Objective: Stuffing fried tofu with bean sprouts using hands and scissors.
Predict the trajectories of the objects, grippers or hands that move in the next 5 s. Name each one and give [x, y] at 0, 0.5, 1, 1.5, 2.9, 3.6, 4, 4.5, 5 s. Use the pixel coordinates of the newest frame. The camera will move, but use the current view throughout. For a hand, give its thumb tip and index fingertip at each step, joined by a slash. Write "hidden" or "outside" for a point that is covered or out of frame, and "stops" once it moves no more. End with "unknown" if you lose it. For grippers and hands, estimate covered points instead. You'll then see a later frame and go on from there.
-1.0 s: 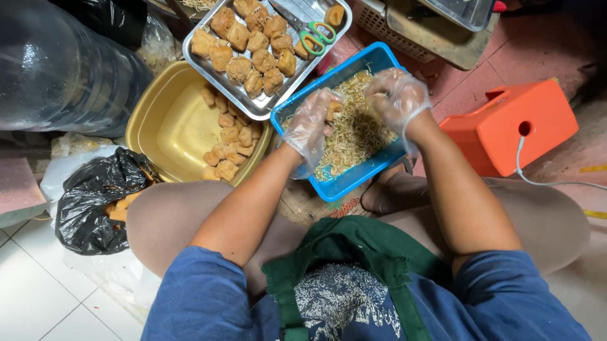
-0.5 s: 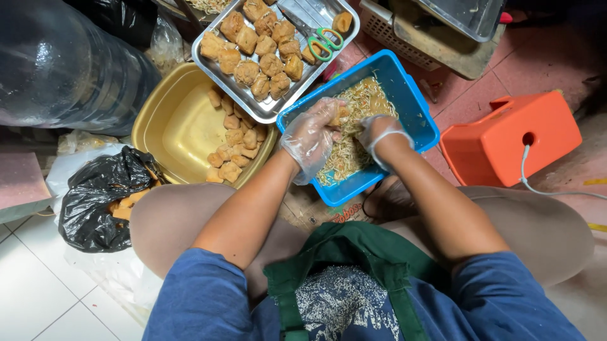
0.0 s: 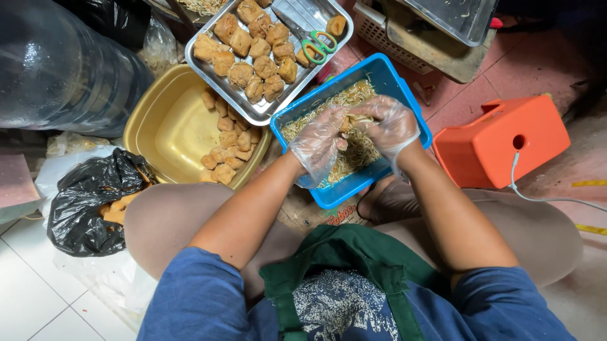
fried tofu piece: [345, 122] [344, 121] [342, 123] [346, 127] [342, 127] [343, 131] [347, 133] [332, 132] [334, 129]
left hand: [342, 113]/[348, 111] [340, 111]/[347, 109] [336, 112]/[342, 107] [342, 114]/[349, 108] [344, 102]/[345, 106] [342, 112]/[349, 123] [345, 108]/[348, 118] [336, 118]/[333, 112] [334, 114]/[334, 109]
right hand: [355, 128]/[355, 112] [362, 123]/[349, 123] [359, 130]/[352, 111] [350, 127]/[348, 123] [355, 124]/[363, 130] [352, 133]/[346, 131] [354, 136]/[348, 123] [356, 141]/[360, 136] [352, 120]/[352, 115]

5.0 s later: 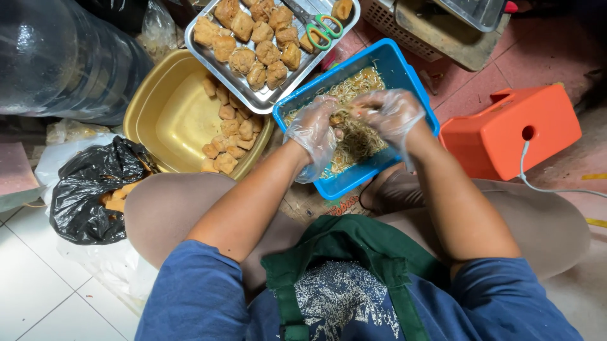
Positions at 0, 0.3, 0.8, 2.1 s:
fried tofu piece: [337, 119] [338, 119] [342, 115] [344, 104]
left hand: [337, 105]/[337, 99] [337, 103]/[339, 99] [341, 101]/[345, 101] [340, 102]/[345, 86]
right hand: [356, 111]/[356, 105] [354, 119]/[346, 112] [357, 121]/[346, 88] [352, 120]/[357, 110]

